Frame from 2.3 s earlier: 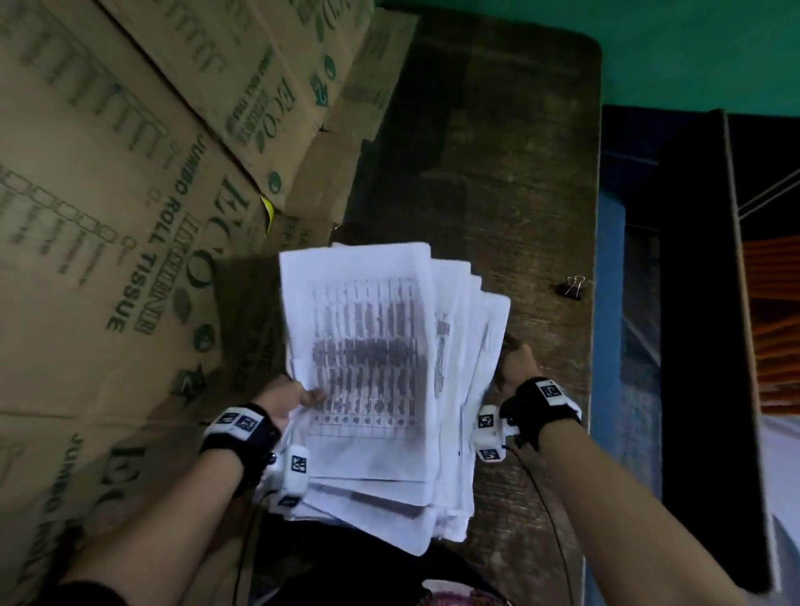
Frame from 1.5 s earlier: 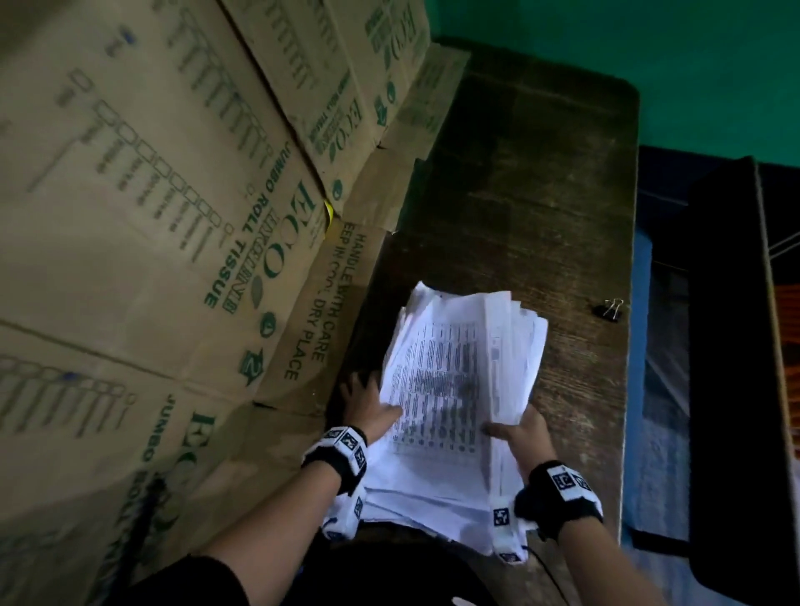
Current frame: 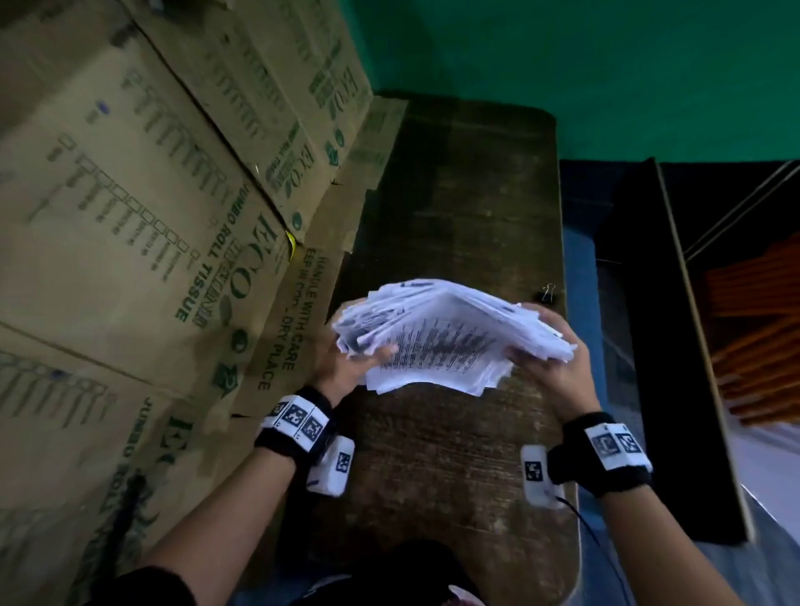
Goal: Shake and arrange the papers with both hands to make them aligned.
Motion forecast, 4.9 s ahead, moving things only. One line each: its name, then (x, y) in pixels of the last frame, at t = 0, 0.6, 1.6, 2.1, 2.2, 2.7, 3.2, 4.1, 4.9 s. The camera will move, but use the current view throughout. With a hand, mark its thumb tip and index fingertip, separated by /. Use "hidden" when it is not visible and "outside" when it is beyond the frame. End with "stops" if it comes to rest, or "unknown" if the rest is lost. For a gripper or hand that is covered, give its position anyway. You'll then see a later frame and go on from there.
stack of printed white papers: (450, 335) (441, 315) (439, 340) (419, 366) (420, 371) (437, 348) (431, 334) (425, 346) (437, 335)
left hand: (406, 338)/(388, 310) (398, 305)/(394, 293) (395, 335)/(393, 267) (340, 352)/(333, 332) (340, 352)/(331, 334) (357, 368)/(338, 356) (341, 355)/(335, 344) (342, 350)/(336, 337) (378, 313)/(368, 289)
right hand: (506, 351)/(523, 315) (487, 323)/(490, 311) (463, 305)/(465, 305) (522, 384)/(536, 340) (501, 393)/(515, 365) (506, 384)/(518, 368) (505, 367)/(517, 350) (503, 368)/(515, 348) (517, 320)/(523, 294)

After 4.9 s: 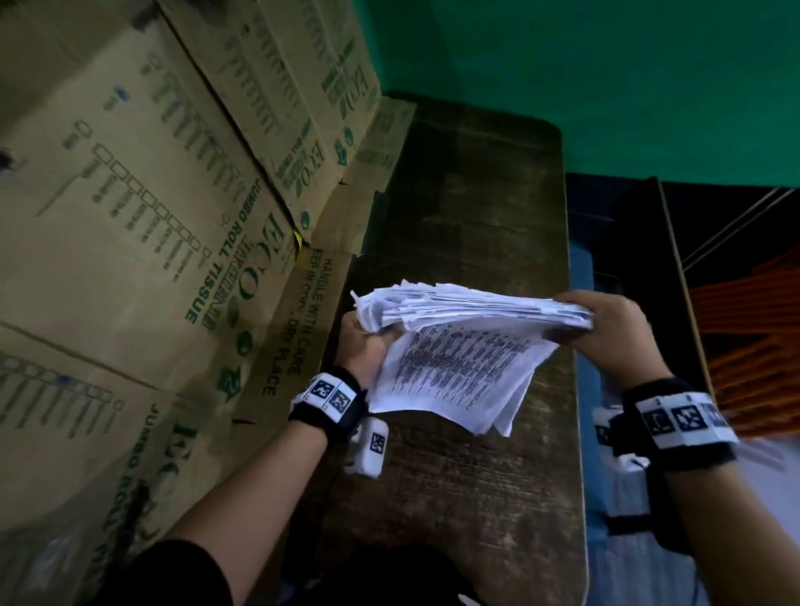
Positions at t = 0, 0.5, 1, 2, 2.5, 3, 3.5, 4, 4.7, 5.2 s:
stack of printed white papers: (462, 350) (470, 324) (448, 384) (437, 422) (439, 423) (374, 376) (303, 324) (452, 327) (462, 326) (449, 330)
left hand: (402, 325)/(391, 299) (404, 315)/(399, 295) (395, 330)/(369, 318) (385, 365)/(383, 353) (398, 398)/(396, 385) (338, 358)/(324, 368) (254, 340)/(239, 328) (389, 346)/(362, 334) (401, 337)/(391, 314) (382, 308)/(392, 313)
right hand: (545, 338)/(552, 313) (525, 328)/(531, 318) (493, 362)/(504, 343) (433, 379)/(398, 348) (442, 371)/(428, 362) (427, 368)/(424, 375) (403, 339)/(407, 310) (500, 341)/(507, 336) (523, 329)/(529, 320) (504, 320)/(511, 265)

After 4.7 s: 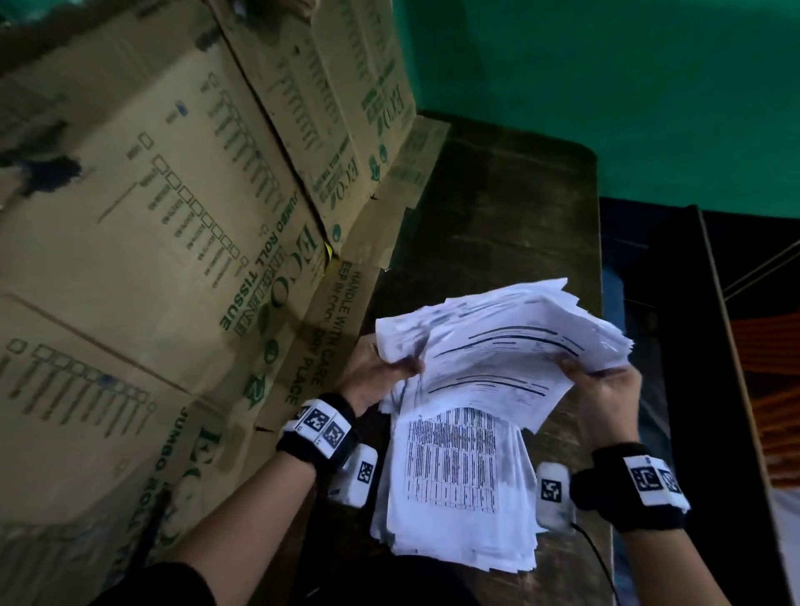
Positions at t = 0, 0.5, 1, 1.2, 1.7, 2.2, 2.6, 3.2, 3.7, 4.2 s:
stack of printed white papers: (494, 350) (482, 354) (477, 354) (474, 351) (485, 328) (477, 334) (445, 300) (319, 251) (478, 348) (475, 381)
left hand: (432, 358)/(422, 333) (415, 327)/(423, 332) (414, 320)/(415, 354) (416, 335)/(423, 346) (440, 338)/(437, 327) (450, 351)/(440, 345) (390, 285)/(383, 296) (253, 256)/(244, 251) (412, 358)/(395, 325) (438, 388)/(424, 345)
right hand: (557, 357)/(564, 348) (541, 348)/(553, 292) (500, 338)/(482, 321) (497, 341)/(481, 332) (490, 348)/(482, 356) (515, 346)/(507, 347) (532, 341)/(504, 341) (449, 335)/(449, 305) (543, 356)/(547, 343) (530, 402)/(550, 336)

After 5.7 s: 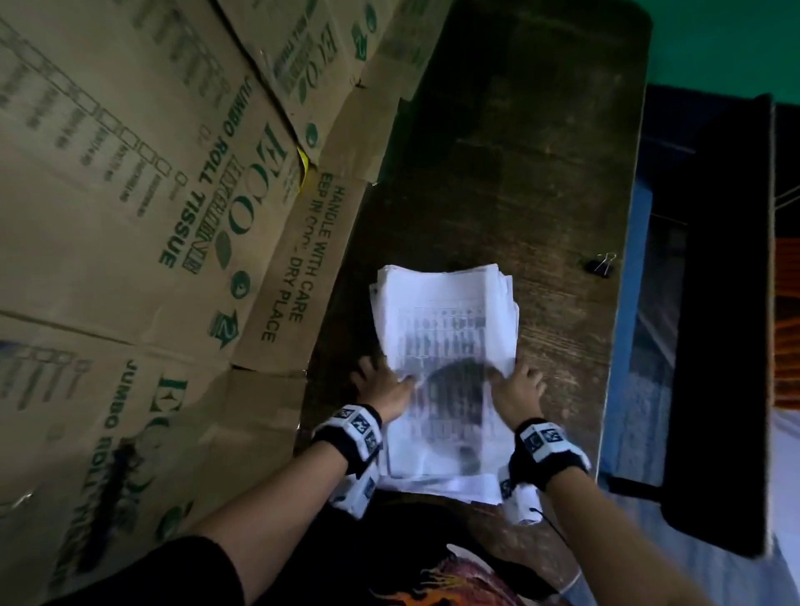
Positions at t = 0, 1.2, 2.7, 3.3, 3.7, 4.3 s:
stack of printed white papers: (444, 381) (493, 305) (485, 279) (454, 316) (486, 282) (471, 317)
left hand: (414, 372)/(379, 355) (425, 276)/(397, 237) (405, 243)/(366, 169) (381, 260)/(382, 237) (383, 258)/(375, 247) (368, 305)/(370, 283)
right hand: (487, 365)/(522, 366) (557, 334)/(590, 282) (541, 263)/(540, 249) (562, 337)/(578, 320) (542, 337)/(562, 311) (561, 357)/(568, 326)

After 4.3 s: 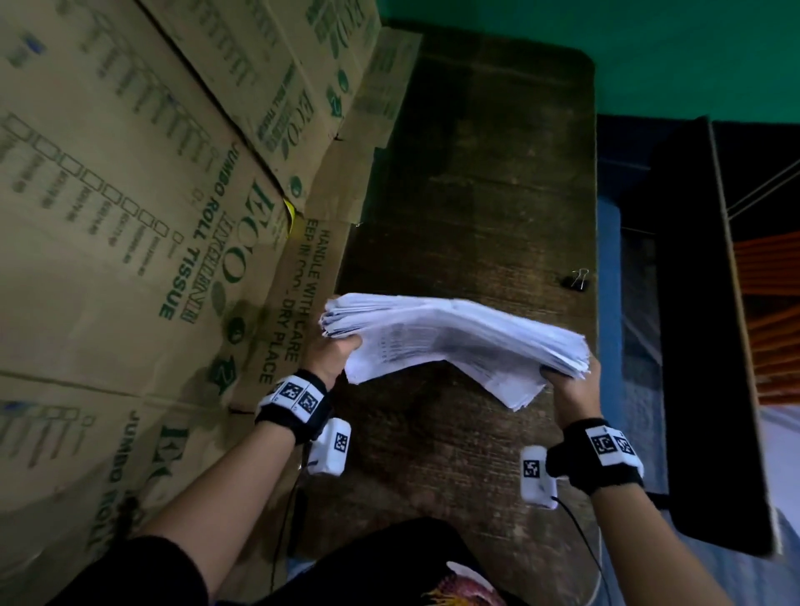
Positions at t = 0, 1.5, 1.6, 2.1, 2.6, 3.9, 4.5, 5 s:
stack of printed white papers: (456, 340) (476, 300) (488, 300) (474, 299) (492, 273) (452, 429) (447, 425) (445, 428)
left hand: (358, 338)/(359, 317) (407, 313)/(383, 245) (458, 313)/(445, 243) (416, 277)/(414, 259) (410, 258)/(407, 237) (389, 342)/(390, 350) (386, 346)/(395, 344) (395, 343)/(396, 339)
right hand: (545, 370)/(547, 340) (524, 262)/(522, 252) (519, 250)/(496, 245) (552, 295)/(563, 259) (548, 279)/(561, 264) (492, 399)/(512, 379) (429, 361)/(410, 330) (445, 361)/(427, 350)

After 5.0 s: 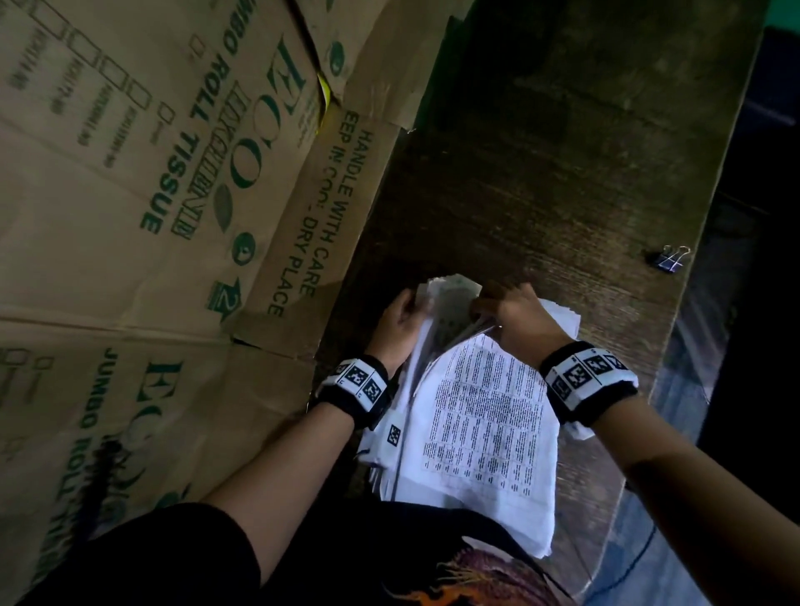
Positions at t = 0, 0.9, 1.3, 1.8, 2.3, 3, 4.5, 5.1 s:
stack of printed white papers: (478, 412) (468, 261) (360, 156) (584, 310) (605, 356) (604, 323) (624, 344) (572, 328)
left hand: (437, 303)/(439, 298) (416, 258)/(407, 254) (293, 171)/(270, 140) (487, 317)/(488, 292) (513, 360)/(525, 294) (501, 288)/(517, 262) (509, 339)/(530, 299) (517, 294)/(512, 267)
right hand: (490, 333)/(472, 316) (525, 343)/(520, 337) (476, 280)/(484, 248) (655, 330)/(690, 320) (697, 370)/(715, 340) (699, 358)/(706, 346) (695, 390)/(759, 355) (654, 323)/(672, 297)

